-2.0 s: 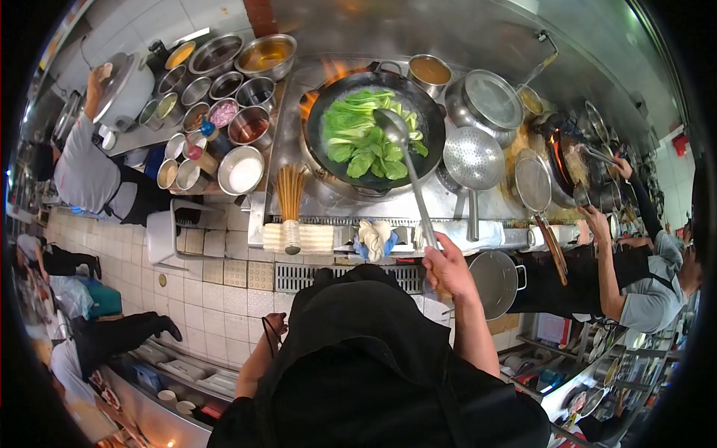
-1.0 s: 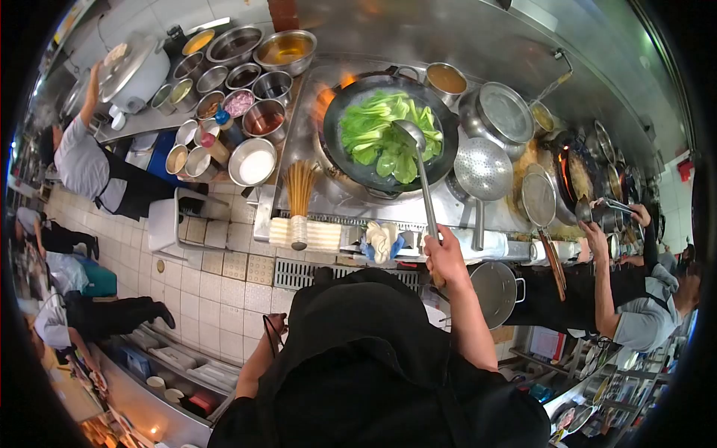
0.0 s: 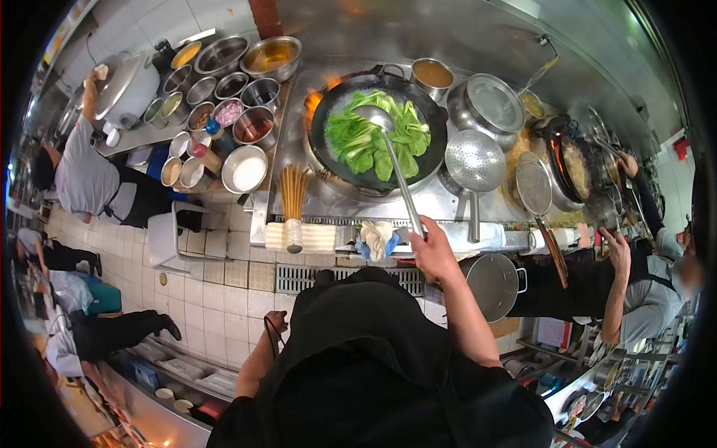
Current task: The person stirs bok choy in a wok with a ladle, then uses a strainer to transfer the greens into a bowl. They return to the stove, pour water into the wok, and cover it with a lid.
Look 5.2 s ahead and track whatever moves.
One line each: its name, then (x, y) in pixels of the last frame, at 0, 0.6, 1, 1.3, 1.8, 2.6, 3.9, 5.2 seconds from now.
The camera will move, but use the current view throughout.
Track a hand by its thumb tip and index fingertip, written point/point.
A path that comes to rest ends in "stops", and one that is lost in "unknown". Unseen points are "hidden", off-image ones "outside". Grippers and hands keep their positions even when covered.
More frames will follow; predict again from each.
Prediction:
long steel ladle with wooden grip: (398, 168) (373, 166) (386, 180) (400, 178) (447, 158) (415, 125) (403, 125) (397, 144)
right hand: (411, 231)/(411, 217) (408, 219)/(405, 191) (432, 235)/(426, 209) (443, 240)/(440, 212) (449, 211)/(454, 197) (423, 170)/(423, 160) (428, 161)/(422, 157) (413, 193)/(413, 180)

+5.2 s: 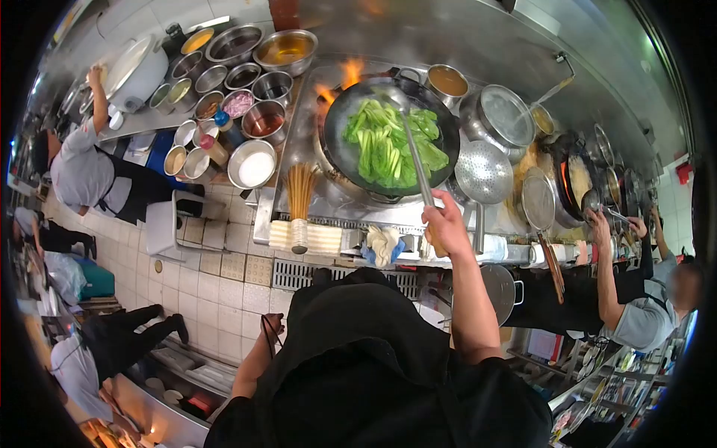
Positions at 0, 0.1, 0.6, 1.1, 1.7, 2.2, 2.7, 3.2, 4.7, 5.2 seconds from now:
long steel ladle with wooden grip: (414, 153) (405, 152) (389, 168) (443, 187) (423, 192) (446, 193) (428, 197) (428, 169) (465, 188) (466, 187)
right hand: (427, 205)/(427, 191) (417, 203)/(420, 187) (422, 225)/(421, 200) (473, 259)/(474, 238) (438, 247)/(441, 229) (476, 269)/(477, 248) (444, 252)/(445, 234) (448, 235)/(448, 218) (471, 241)/(474, 228) (472, 240)/(475, 226)

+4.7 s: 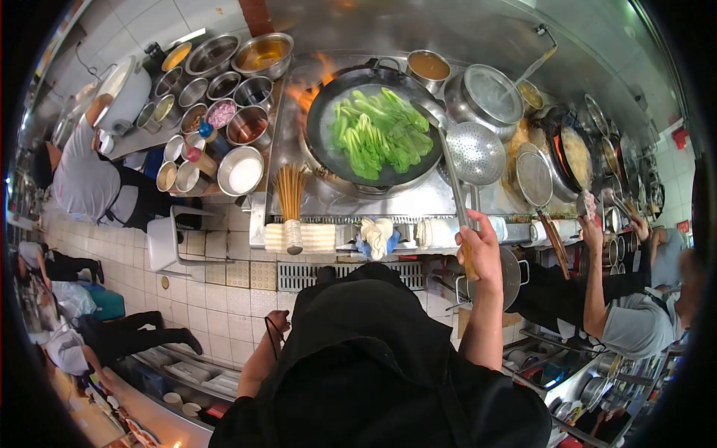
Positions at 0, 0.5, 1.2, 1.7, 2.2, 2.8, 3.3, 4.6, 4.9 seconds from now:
long steel ladle with wooden grip: (451, 170) (452, 169) (448, 173) (446, 176) (432, 176) (403, 190) (420, 181) (457, 178) (455, 177)

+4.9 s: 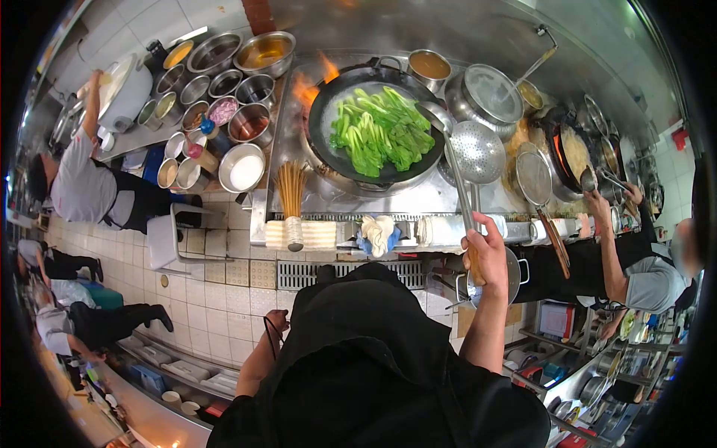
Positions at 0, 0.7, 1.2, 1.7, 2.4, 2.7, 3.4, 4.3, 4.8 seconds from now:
long steel ladle with wooden grip: (456, 174) (449, 177) (439, 176) (429, 181) (400, 174) (394, 163) (390, 183) (382, 145) (380, 171)
right hand: (471, 228)/(471, 214) (464, 231)/(464, 216) (457, 230)/(458, 215) (450, 235)/(449, 220) (419, 222)/(421, 207) (411, 208)/(413, 191) (422, 236)/(420, 218) (405, 198)/(407, 181) (405, 218)/(404, 203)

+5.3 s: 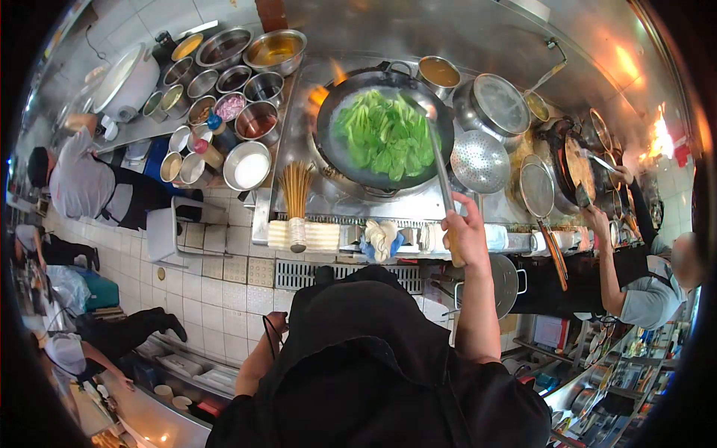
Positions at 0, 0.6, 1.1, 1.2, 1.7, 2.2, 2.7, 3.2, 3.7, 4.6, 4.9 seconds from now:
long steel ladle with wooden grip: (438, 155) (420, 136) (388, 138) (386, 141) (414, 145) (462, 148) (467, 171) (470, 170) (470, 168) (467, 173) (462, 177)
right hand: (450, 210)/(450, 194) (421, 169)/(425, 162) (396, 173)/(399, 162) (397, 179)/(400, 164) (428, 195)/(431, 176) (474, 210)/(477, 192) (476, 229)/(479, 213) (479, 228)/(481, 212) (479, 226)/(481, 211) (475, 229)/(478, 214) (471, 232)/(473, 216)

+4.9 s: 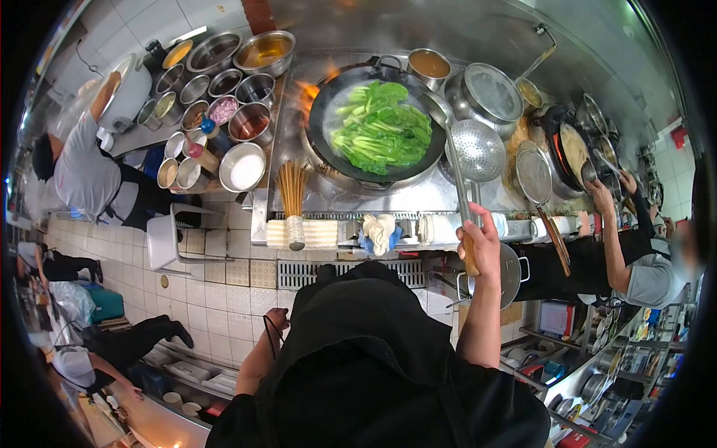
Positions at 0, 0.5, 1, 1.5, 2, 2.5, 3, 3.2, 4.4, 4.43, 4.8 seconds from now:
long steel ladle with wooden grip: (456, 165) (458, 165) (455, 168) (448, 169) (439, 173) (441, 180) (430, 192) (429, 194) (454, 206) (455, 207) (466, 225)
bok choy greens: (381, 128) (381, 128) (381, 128) (381, 128) (381, 128) (381, 128) (381, 127) (380, 127) (410, 136) (411, 136) (417, 143)
right hand: (467, 219)/(469, 203) (470, 220)/(472, 204) (469, 222)/(470, 206) (463, 222)/(463, 207) (457, 227)/(458, 212) (472, 245)/(470, 225) (473, 259)/(471, 237) (473, 262)/(470, 239) (464, 269)/(466, 246) (463, 271)/(465, 248) (463, 292)/(467, 269)

